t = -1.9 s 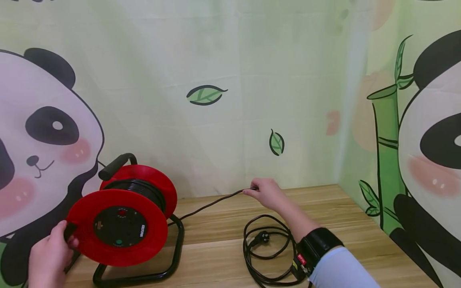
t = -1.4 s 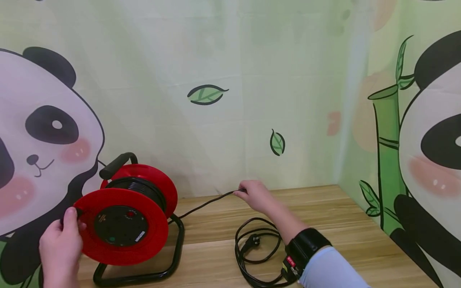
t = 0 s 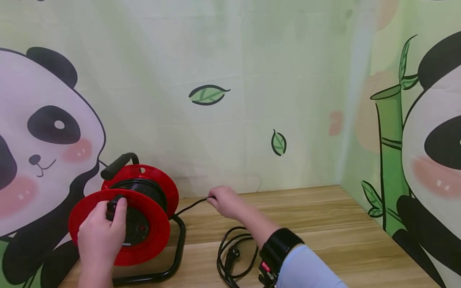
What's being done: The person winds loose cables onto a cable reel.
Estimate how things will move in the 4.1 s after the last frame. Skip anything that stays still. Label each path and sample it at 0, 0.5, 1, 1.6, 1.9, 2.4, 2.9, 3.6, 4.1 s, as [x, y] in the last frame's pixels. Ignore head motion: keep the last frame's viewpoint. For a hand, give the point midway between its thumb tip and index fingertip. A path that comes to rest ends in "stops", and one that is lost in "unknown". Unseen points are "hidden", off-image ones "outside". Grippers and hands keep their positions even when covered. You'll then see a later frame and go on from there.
black power cable with plug: [234, 228] [224, 234] [221, 238] [221, 239] [225, 236] [249, 222] [269, 211] [283, 215] [285, 218]
left hand: [128, 201] [146, 207] [153, 215] [157, 215] stops
right hand: [207, 197] [197, 205] [192, 210] [194, 211] [201, 211] [229, 205] [252, 197] [280, 189] [282, 189]

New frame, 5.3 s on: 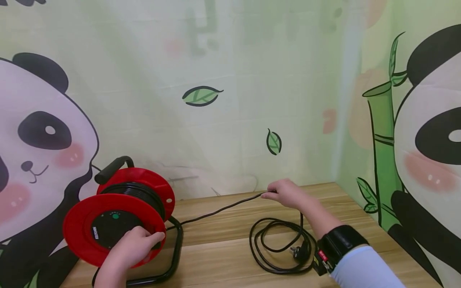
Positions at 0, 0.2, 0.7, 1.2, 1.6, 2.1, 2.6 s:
black power cable with plug: [274, 219] [272, 221] [268, 222] [261, 222] [252, 224] [238, 227] [224, 232]
left hand: [162, 236] [163, 238] [163, 246] [157, 254] [148, 257] [137, 260] [124, 260]
right hand: [264, 193] [261, 194] [252, 197] [242, 198] [233, 199] [220, 202] [210, 207]

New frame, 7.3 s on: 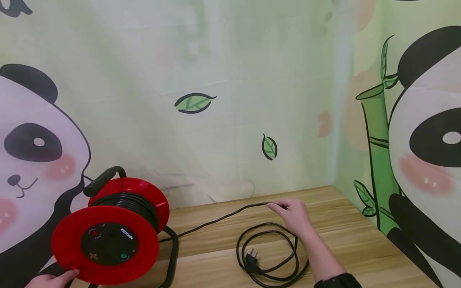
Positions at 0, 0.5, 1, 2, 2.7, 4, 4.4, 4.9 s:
black power cable with plug: [267, 224] [259, 223] [247, 224] [230, 246] [217, 253] [224, 249] [240, 227] [246, 230]
right hand: [263, 200] [253, 203] [241, 206] [216, 211] [198, 219] [211, 211] [232, 205] [246, 208]

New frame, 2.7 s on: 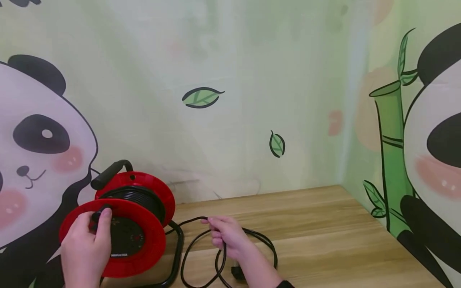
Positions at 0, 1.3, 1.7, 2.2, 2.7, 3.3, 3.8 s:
black power cable with plug: [223, 250] [230, 246] [247, 225] [252, 228] [267, 232] [272, 236] [272, 236]
left hand: [113, 208] [129, 212] stops
right hand: [204, 215] [218, 208] [239, 202] [252, 206] [272, 201] stops

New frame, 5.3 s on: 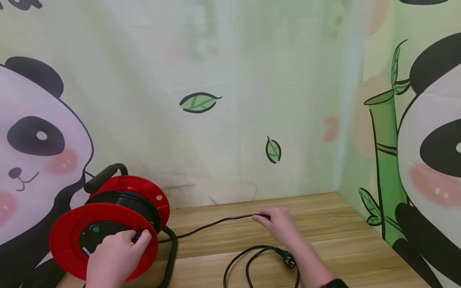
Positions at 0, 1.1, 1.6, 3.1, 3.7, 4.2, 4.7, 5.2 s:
black power cable with plug: [257, 246] [239, 246] [234, 248] [211, 254] [229, 248] [252, 244] [271, 226] [271, 221]
left hand: [149, 236] [153, 263] [144, 266] [114, 270] stops
right hand: [251, 214] [214, 206] [203, 208] [183, 222] [207, 217] [236, 209] [263, 203] [268, 202]

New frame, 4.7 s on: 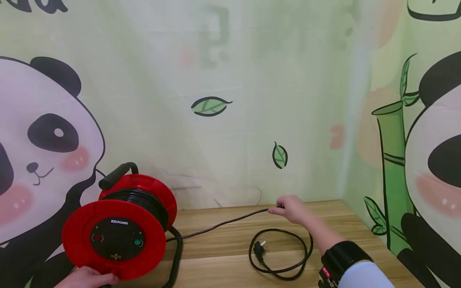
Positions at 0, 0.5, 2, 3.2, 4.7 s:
black power cable with plug: [277, 230] [277, 225] [264, 225] [246, 232] [219, 243]
right hand: [269, 207] [274, 206] [252, 211] [233, 216] [202, 221]

